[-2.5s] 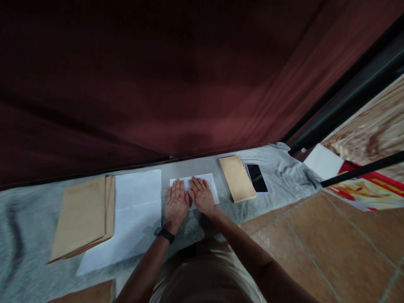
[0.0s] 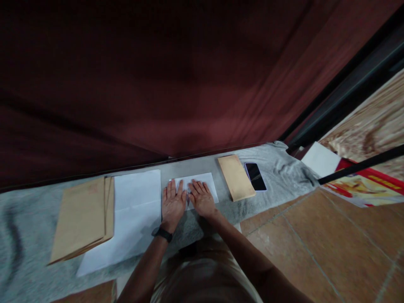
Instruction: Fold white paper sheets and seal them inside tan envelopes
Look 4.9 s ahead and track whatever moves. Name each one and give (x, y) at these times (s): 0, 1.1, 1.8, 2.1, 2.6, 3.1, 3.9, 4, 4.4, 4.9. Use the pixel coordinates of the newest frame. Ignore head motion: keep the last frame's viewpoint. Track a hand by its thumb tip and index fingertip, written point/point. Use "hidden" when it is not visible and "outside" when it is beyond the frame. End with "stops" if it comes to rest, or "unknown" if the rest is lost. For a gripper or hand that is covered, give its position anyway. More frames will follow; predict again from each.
left hand: (184, 193)/(182, 182) (195, 200)/(195, 188) (197, 226)/(197, 210) (195, 225)/(194, 208) (192, 225)/(189, 208) (177, 218)/(177, 207) (178, 210)/(176, 209) (180, 211)/(177, 212) (191, 207)/(189, 204) (184, 209)/(179, 199)
right hand: (189, 196)/(188, 186) (201, 195)/(202, 184) (196, 210)/(193, 198) (200, 213)/(198, 200) (207, 212)/(205, 200) (206, 212)/(205, 200) (207, 214)/(204, 200) (203, 215)/(201, 200) (201, 200)/(196, 189) (206, 199)/(203, 201)

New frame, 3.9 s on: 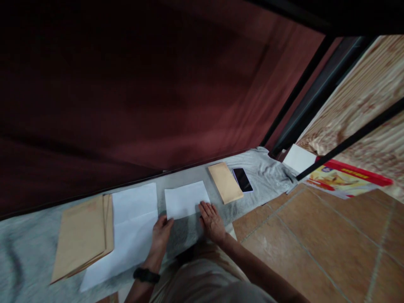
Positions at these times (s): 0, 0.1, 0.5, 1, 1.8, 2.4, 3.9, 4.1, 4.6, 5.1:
left hand: (174, 218)/(172, 218) (176, 218)/(173, 220) (185, 211)/(184, 210) (180, 217)/(174, 208) (191, 232)/(188, 215) (192, 235)/(182, 218) (180, 215)/(177, 202) (185, 210)/(184, 198) (184, 210)/(183, 198) (180, 210)/(175, 199)
right hand: (201, 219)/(198, 207) (198, 221)/(195, 207) (194, 206)/(189, 197) (199, 204)/(197, 208) (188, 224)/(185, 211) (203, 217)/(203, 202) (197, 205)/(197, 194) (187, 206)/(185, 197) (185, 205)/(185, 194) (194, 202)/(194, 191)

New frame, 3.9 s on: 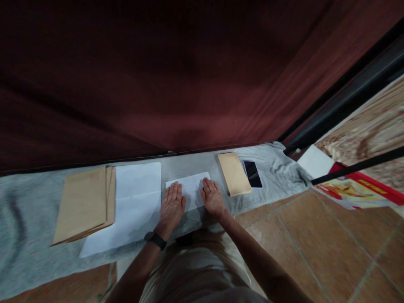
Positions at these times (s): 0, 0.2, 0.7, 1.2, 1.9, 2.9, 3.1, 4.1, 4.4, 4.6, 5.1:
left hand: (183, 198)/(181, 185) (188, 195)/(189, 183) (188, 195)/(188, 182) (183, 194)/(179, 182) (183, 194)/(179, 182) (193, 226)/(191, 207) (190, 230)/(184, 210) (189, 209)/(185, 194) (184, 210)/(178, 195) (185, 208)/(180, 193) (190, 202)/(187, 189)
right hand: (202, 192)/(202, 181) (191, 191)/(190, 181) (189, 190)/(190, 179) (198, 188)/(200, 177) (200, 204)/(199, 190) (200, 215)/(199, 201) (207, 213)/(207, 198) (198, 202)/(199, 189) (208, 200)/(209, 187) (208, 198)/(208, 186) (194, 198)/(193, 187)

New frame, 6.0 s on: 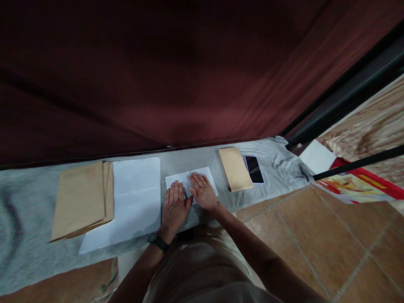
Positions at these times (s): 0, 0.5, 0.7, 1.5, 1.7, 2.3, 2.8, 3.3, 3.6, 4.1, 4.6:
left hand: (189, 198)/(181, 184) (189, 197)/(183, 184) (190, 196)/(183, 183) (186, 197)/(183, 182) (191, 203)/(189, 188) (194, 217)/(192, 202) (197, 217)/(198, 204) (199, 218)/(198, 202) (183, 215)/(192, 203) (183, 212)/(187, 207) (184, 214)/(189, 210)
right hand: (191, 189)/(190, 178) (192, 184)/(191, 175) (195, 179)/(194, 170) (208, 175)/(207, 178) (207, 180)/(208, 186) (210, 194)/(207, 194) (211, 184)/(205, 181) (211, 184)/(208, 180) (214, 190)/(212, 189) (217, 201)/(211, 195) (215, 204)/(207, 201)

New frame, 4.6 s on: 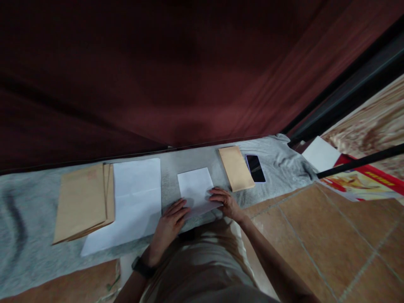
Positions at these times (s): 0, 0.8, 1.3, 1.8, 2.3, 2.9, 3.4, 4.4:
folded white paper sheet: (198, 192) (194, 183) stops
left hand: (184, 215)/(190, 210) (181, 190)/(180, 192) (180, 183)/(177, 189) (180, 182)/(177, 186) (180, 182)/(177, 186) (193, 209)/(193, 195) (193, 209)/(192, 195) (196, 202)/(194, 188)
right hand: (216, 205)/(208, 201) (209, 183)/(210, 183) (205, 176)/(208, 176) (206, 178)/(205, 170) (196, 194)/(193, 184) (193, 197)/(190, 188) (193, 204)/(191, 192) (206, 196)/(204, 185)

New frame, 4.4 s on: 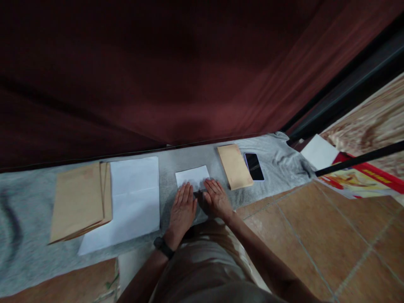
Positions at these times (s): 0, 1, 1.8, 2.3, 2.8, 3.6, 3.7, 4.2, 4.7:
left hand: (195, 201)/(192, 187) (191, 199)/(185, 184) (196, 192)/(194, 179) (191, 192)/(187, 179) (188, 192)/(184, 179) (192, 187)/(191, 176) (193, 187)/(193, 175) (187, 190)/(184, 176) (186, 190)/(183, 177)
right hand: (205, 194)/(203, 184) (203, 190)/(202, 179) (196, 188)/(195, 178) (199, 186)/(198, 176) (203, 183)/(203, 173) (194, 184)/(191, 175) (195, 183)/(193, 174) (202, 181)/(203, 172) (187, 183)/(186, 174)

